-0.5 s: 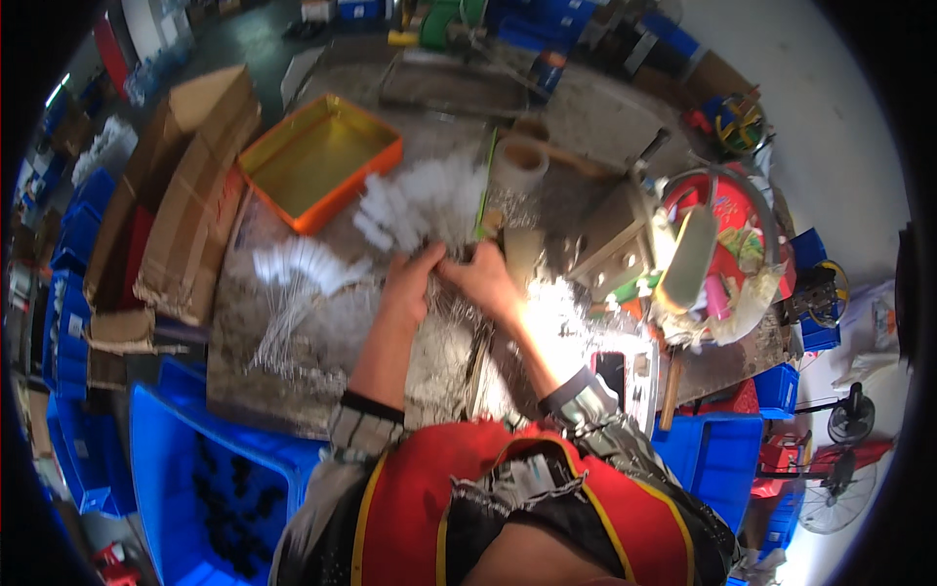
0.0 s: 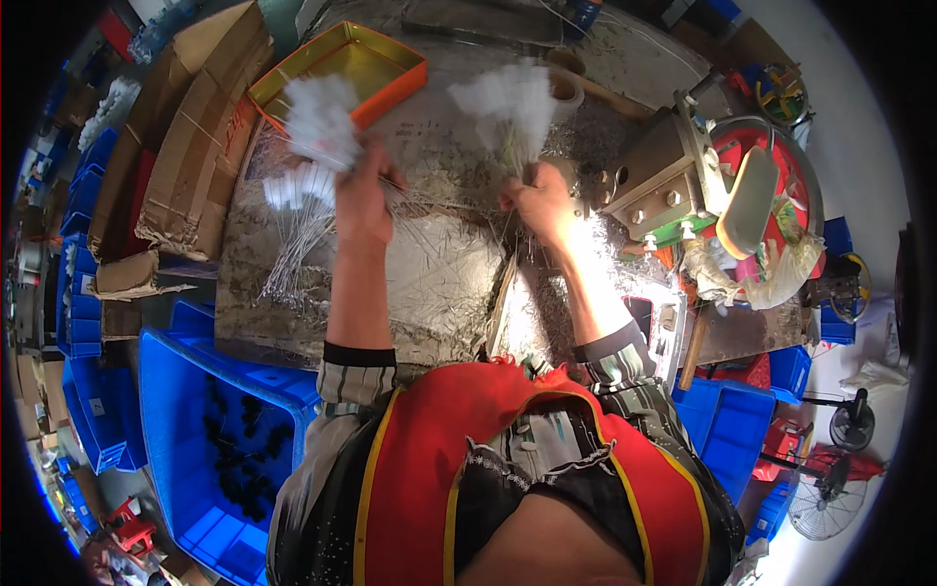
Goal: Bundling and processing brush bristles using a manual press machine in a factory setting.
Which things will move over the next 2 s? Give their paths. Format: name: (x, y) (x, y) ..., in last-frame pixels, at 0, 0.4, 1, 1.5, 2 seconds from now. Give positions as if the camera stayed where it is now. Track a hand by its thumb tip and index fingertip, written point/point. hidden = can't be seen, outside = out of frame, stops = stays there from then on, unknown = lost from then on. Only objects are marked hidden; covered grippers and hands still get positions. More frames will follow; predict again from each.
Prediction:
bunch of white wire-stem brushes: (334, 135) (303, 145) (222, 165) (373, 167) (339, 165)
bunch of white wire-stem brushes: (512, 125) (466, 166) (513, 150) (396, 148) (354, 146)
left hand: (382, 141)/(382, 142) (327, 124)/(338, 125) (254, 145)/(271, 144) (412, 189)/(436, 168) (401, 162)/(403, 142)
right hand: (505, 179)/(508, 186) (456, 213)/(464, 227) (497, 215)/(494, 215) (452, 249)/(458, 235) (485, 231)/(491, 212)

